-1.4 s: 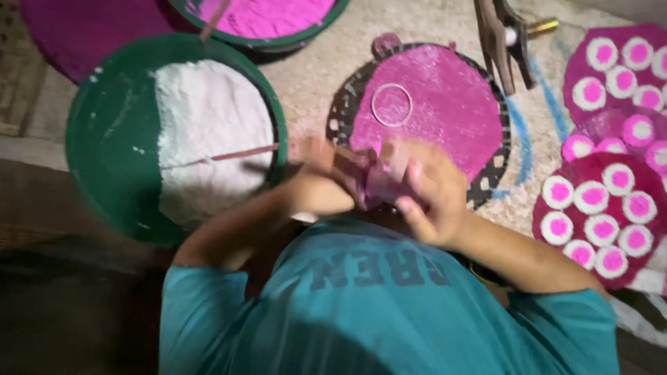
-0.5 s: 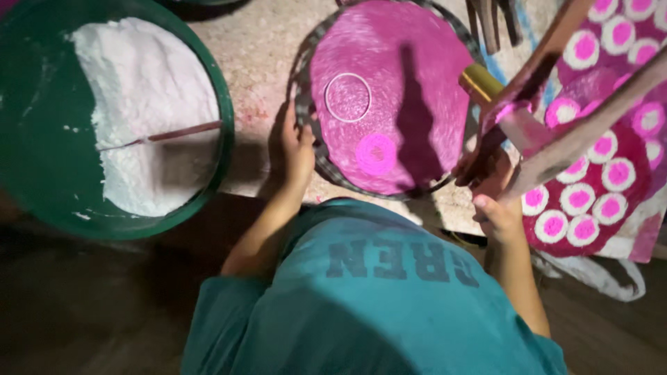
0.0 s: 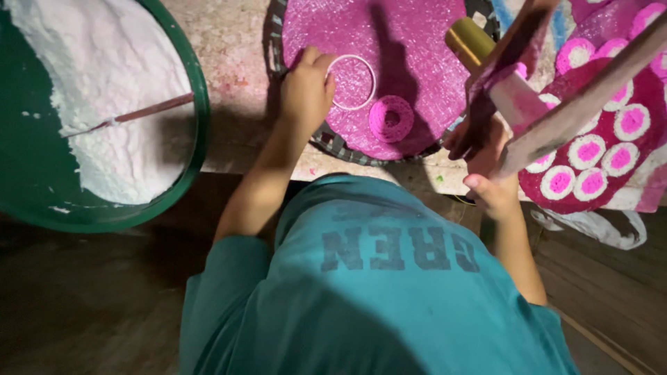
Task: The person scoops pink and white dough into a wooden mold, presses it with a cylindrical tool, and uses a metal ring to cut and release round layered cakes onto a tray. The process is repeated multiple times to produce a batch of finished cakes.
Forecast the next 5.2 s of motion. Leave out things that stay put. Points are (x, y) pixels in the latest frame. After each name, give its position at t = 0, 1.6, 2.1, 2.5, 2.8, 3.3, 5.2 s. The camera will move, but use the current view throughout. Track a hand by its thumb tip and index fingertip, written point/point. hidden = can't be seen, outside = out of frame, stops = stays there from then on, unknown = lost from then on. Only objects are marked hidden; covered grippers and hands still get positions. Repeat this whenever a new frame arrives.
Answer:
wooden mold with brass nozzle: (492, 85) (355, 87) (350, 51) (361, 77) (432, 64) (525, 65) (348, 54)
wooden plunger with white cylinder: (558, 125) (389, 55) (395, 38) (397, 53) (491, 62) (587, 97) (381, 22)
thin ring: (349, 82) (336, 87) (336, 87) (336, 87) (336, 87) (350, 65) (331, 63)
right hand: (470, 183)/(483, 118) (427, 77)/(422, 123) (419, 66)/(429, 81) (423, 80)/(431, 109) (513, 96)/(487, 114) (604, 133)/(512, 103) (408, 43)/(425, 70)

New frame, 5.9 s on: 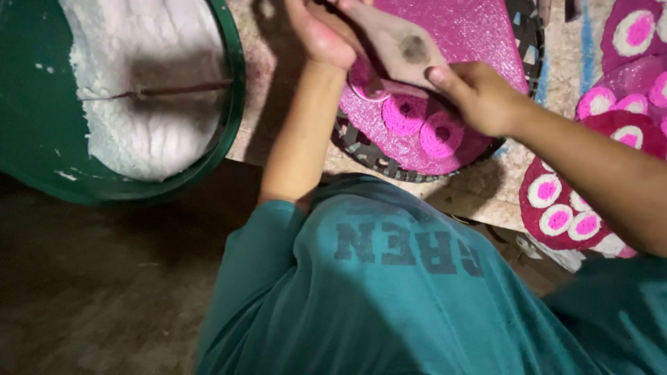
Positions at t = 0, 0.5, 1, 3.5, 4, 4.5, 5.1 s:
wooden mold with brass nozzle: (377, 73) (382, 41) (454, 28) (373, 64) (346, 44) (373, 38) (438, 18)
wooden plunger with white cylinder: (406, 48) (431, 39) (496, 35) (395, 38) (375, 23) (406, 22) (469, 17)
thin ring: (369, 81) (369, 81) (372, 78) (365, 71) stops
right hand: (432, 72)/(444, 97) (454, 66)/(446, 75) (507, 76)/(474, 68) (427, 47)/(438, 81) (401, 39)/(410, 58) (433, 36)/(448, 58) (489, 38)/(467, 71)

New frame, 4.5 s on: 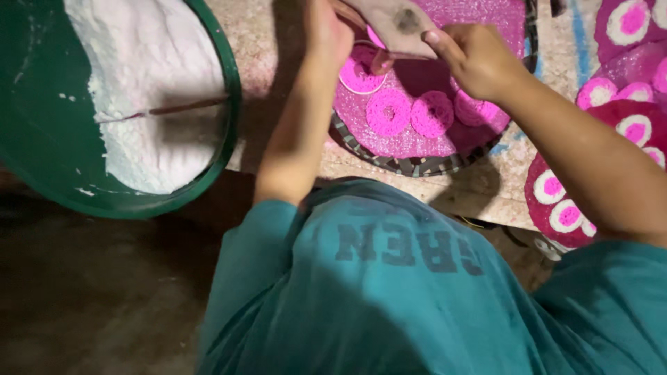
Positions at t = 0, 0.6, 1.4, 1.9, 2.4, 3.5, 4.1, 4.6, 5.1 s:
wooden mold with brass nozzle: (370, 42) (434, 17) (515, 62) (377, 241) (142, 181) outside outside outside outside
wooden plunger with white cylinder: (402, 23) (466, 13) (547, 60) (424, 285) (363, 293) outside outside outside outside
thin ring: (363, 69) (362, 70) (394, 27) (412, 2) stops
left hand: outside (360, 61)/(346, 5) (428, 76)/outside (414, 268)/(435, 229) (235, 210)/(257, 206) outside outside outside outside
right hand: (429, 35)/(446, 56) (486, 33)/(468, 68) (530, 122)/(500, 116) (466, 299)/(473, 215) (420, 304)/(453, 247) outside outside outside outside

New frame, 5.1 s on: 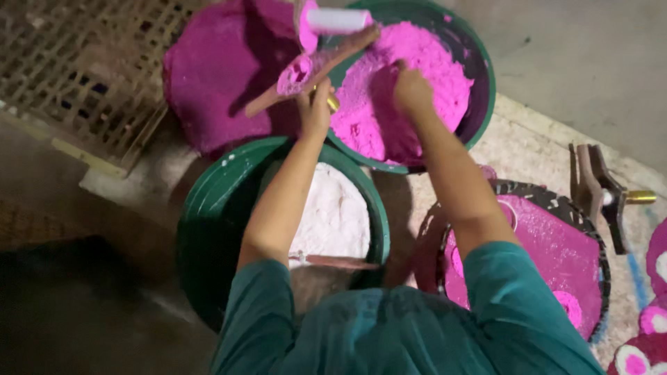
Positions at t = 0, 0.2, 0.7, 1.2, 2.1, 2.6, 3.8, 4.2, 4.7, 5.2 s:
wooden mold with brass nozzle: (305, 75) (304, 81) (297, 76) (292, 77) (285, 81) (292, 77) (382, 155) (365, 146) (396, 139) (388, 134)
wooden plunger with white cylinder: (321, 21) (315, 28) (296, 21) (289, 22) (279, 37) (286, 28) (449, 137) (411, 107) (430, 76) (415, 79)
wooden dough spatula: (400, 69) (384, 83) (384, 75) (378, 79) (406, 153) (434, 72) (542, 131) (516, 176) (470, 175) (448, 195)
left hand: (326, 88)/(329, 86) (323, 85)/(325, 82) (315, 77)/(313, 75) (310, 79)/(315, 77) (306, 79)/(310, 80) (308, 80)/(308, 79) (396, 171)/(399, 131) (394, 156)/(378, 120) (409, 142)/(388, 92) (390, 134)/(382, 84)
right hand: (389, 85)/(391, 79) (391, 88)/(389, 76) (391, 93)/(385, 71) (382, 102)/(371, 79) (370, 127)/(356, 108) (401, 71)/(402, 70) (477, 166)/(459, 154) (526, 195)/(520, 175) (483, 203)/(479, 171) (467, 221)/(461, 195)

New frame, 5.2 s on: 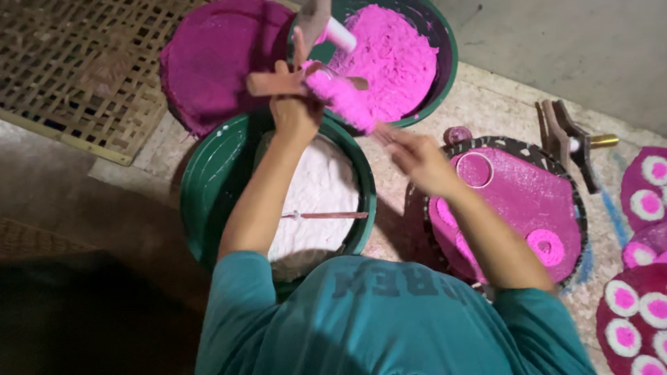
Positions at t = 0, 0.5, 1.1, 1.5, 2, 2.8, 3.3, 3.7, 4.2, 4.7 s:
wooden mold with brass nozzle: (315, 83) (332, 97) (341, 134) (335, 122) (327, 128) (290, 100) (318, 82) (319, 74) (233, 46) (416, 177)
wooden plunger with white cylinder: (325, 25) (362, 30) (396, 106) (391, 93) (388, 97) (327, 51) (342, 20) (341, 22) (277, 5) (492, 138)
wooden dough spatula: (384, 133) (414, 103) (458, 135) (450, 128) (444, 142) (445, 115) (407, 113) (367, 139) (415, 81) (381, 114)
left hand: (320, 85)/(294, 33) (328, 100)/(327, 41) (356, 148)/(354, 119) (358, 147)/(354, 120) (355, 145)/(358, 93) (323, 101)/(306, 75) (338, 82)/(295, 26) (323, 72)/(295, 17) (258, 47)/(247, 34) (408, 198)/(424, 168)
right hand: (391, 146)/(380, 121) (431, 111)/(414, 101) (397, 158)/(389, 142) (380, 142)/(378, 130) (378, 146)/(378, 138) (434, 116)/(429, 92) (397, 131)/(389, 107) (371, 147)/(366, 124) (419, 91)/(404, 79) (567, 108)/(512, 52)

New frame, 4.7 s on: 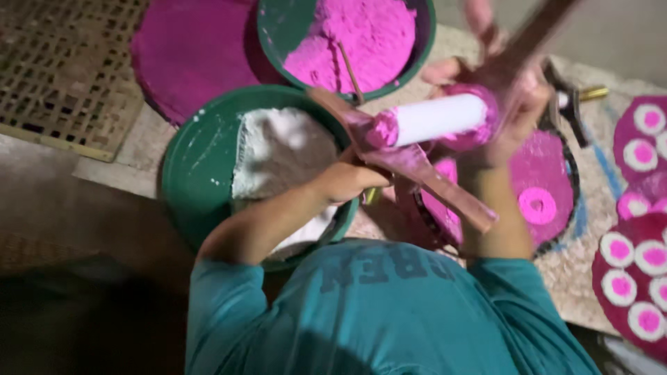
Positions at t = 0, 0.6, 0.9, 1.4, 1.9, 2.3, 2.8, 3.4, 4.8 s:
wooden mold with brass nozzle: (396, 158) (447, 238) (472, 245) (480, 238) (484, 220) (580, 204) (580, 200) (569, 207) (496, 228)
wooden plunger with white cylinder: (469, 112) (509, 289) (540, 299) (588, 260) (557, 236) (621, 241) (627, 236) (605, 242) (539, 221)
round woven tray with pink mat: (505, 187) (505, 187) (505, 187) (505, 187) (505, 187) (485, 170) (485, 172) (489, 172) (527, 181)
left hand: (390, 182)/(404, 148) (459, 271)/(464, 234) (483, 281)/(489, 240) (499, 253)/(493, 235) (496, 255)/(496, 233) (436, 116)/(419, 106) (420, 215)/(403, 199) (450, 151)/(440, 149) (451, 153)/(495, 147)
right hand: (545, 73)/(482, 15) outside/(562, 323) outside/(581, 342) (593, 291)/(610, 244) (570, 254)/(566, 207) (566, 270)/(566, 236) (569, 260)/(566, 231) (554, 271)/(552, 245) (565, 242)/(507, 258)

